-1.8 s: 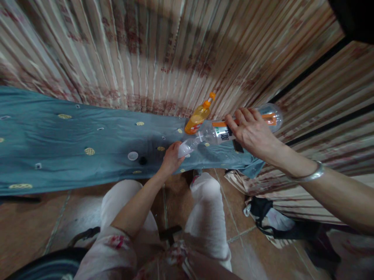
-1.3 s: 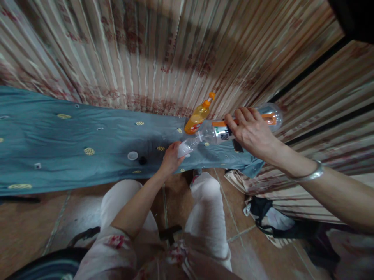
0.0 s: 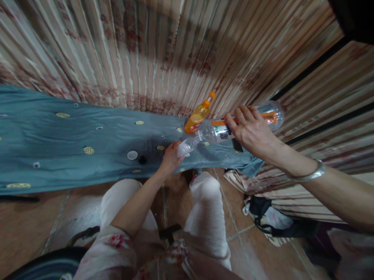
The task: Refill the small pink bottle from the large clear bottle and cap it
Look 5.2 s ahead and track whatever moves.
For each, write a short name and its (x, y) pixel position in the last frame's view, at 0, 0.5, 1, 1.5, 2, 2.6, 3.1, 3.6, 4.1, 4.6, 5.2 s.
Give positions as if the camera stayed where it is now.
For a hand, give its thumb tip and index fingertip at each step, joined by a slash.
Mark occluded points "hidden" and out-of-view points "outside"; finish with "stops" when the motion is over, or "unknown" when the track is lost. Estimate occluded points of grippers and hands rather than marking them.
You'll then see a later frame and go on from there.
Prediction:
large clear bottle with orange label: (240, 126) (240, 125) (241, 125) (241, 124) (241, 124) (240, 122) (239, 121) (239, 119) (238, 118) (239, 119) (220, 139)
right hand: (234, 128)/(225, 117) (233, 127)/(224, 116) (233, 126)/(225, 115) (233, 124)/(225, 115) (233, 121)/(226, 115) (230, 122)/(221, 113) (228, 120)/(221, 112) (225, 120)/(215, 110) (220, 122)/(210, 109) (221, 123)/(210, 108) (226, 148)/(222, 129)

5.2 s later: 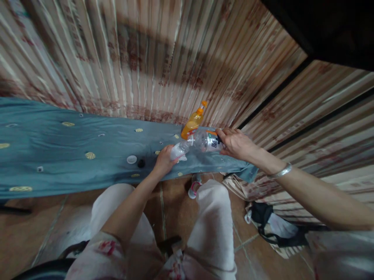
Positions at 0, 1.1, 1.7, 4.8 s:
large clear bottle with orange label: (214, 142) (209, 160) (199, 163) (156, 133)
small bottle with pink label: (177, 152) (174, 151) (170, 149) hidden
left hand: (175, 160)/(176, 148) (174, 159)/(173, 148) (172, 158)/(168, 147) unknown
right hand: (220, 150)/(215, 133) (205, 173)/(209, 153) (192, 167)/(199, 160) unknown

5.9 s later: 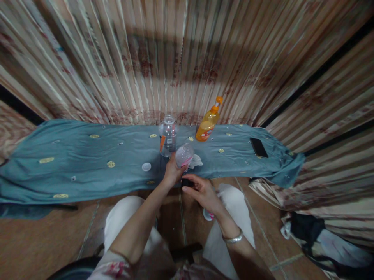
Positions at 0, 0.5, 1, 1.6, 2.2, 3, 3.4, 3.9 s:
small bottle with pink label: (184, 157) (181, 157) (181, 158) (179, 156) (188, 162) (187, 161) (188, 162) (191, 162)
small black cap: (187, 183) (210, 158) stops
crumpled white wipe: (196, 162) (196, 162) (191, 162) (194, 146) (189, 140) (191, 142) (194, 142) (191, 141)
left hand: (188, 165)/(181, 153) (184, 163)/(177, 152) (187, 162)/(177, 153) (187, 159)/(177, 150) (191, 164)/(183, 156) (191, 162)/(184, 155) (194, 164)/(186, 156) (197, 165)/(188, 160)
right hand: (180, 188)/(178, 179) (208, 162)/(206, 159) (188, 169)/(184, 155) (194, 152)/(194, 144) (179, 147)/(180, 145) (179, 146)/(183, 143) (181, 146)/(185, 142) (193, 137)/(184, 148)

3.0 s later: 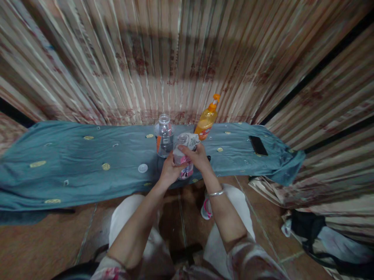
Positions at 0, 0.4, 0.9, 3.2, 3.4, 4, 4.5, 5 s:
small bottle with pink label: (184, 162) (186, 163) (188, 164) (180, 157) (180, 158) (176, 152) (178, 153) (183, 156)
crumpled white wipe: (187, 142) (190, 142) (187, 141) hidden (195, 156) (188, 152) (192, 165) (196, 167)
left hand: (188, 163)/(181, 156) (192, 165)/(184, 156) (194, 166)/(185, 161) (188, 161)/(178, 149) (189, 162)/(178, 148) (186, 159)/(173, 148) (187, 159)/(172, 148) (186, 161)/(178, 147)
right hand: (175, 147)/(180, 144) (177, 147)/(182, 142) (190, 137)/(181, 148) unknown

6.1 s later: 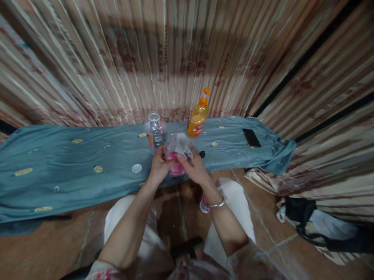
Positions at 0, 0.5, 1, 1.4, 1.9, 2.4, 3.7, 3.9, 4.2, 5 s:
small bottle with pink label: (176, 159) (168, 153) (167, 152) (167, 152) (167, 152) (172, 155) (179, 157) stops
small black cap: (202, 154) (202, 154) (202, 154) (202, 154) (201, 152) (200, 151) (179, 141) (179, 141) (178, 142) (176, 140)
crumpled white wipe: (181, 145) (186, 164) (178, 180) (187, 158) (188, 164) stops
left hand: (179, 157)/(169, 150) (173, 151)/(160, 148) (172, 151)/(157, 147) (173, 152)/(157, 147) (174, 153)/(158, 148) (179, 155)/(164, 150) (186, 158)/(175, 150) stops
right hand: (175, 155)/(173, 149) (181, 162)/(179, 161) (182, 168)/(184, 172) (184, 154)/(182, 151) (196, 155)/(196, 145) (195, 151)/(195, 148) (180, 145)/(182, 136) (182, 145)/(183, 141) (183, 146)/(179, 138) (180, 142)/(184, 138)

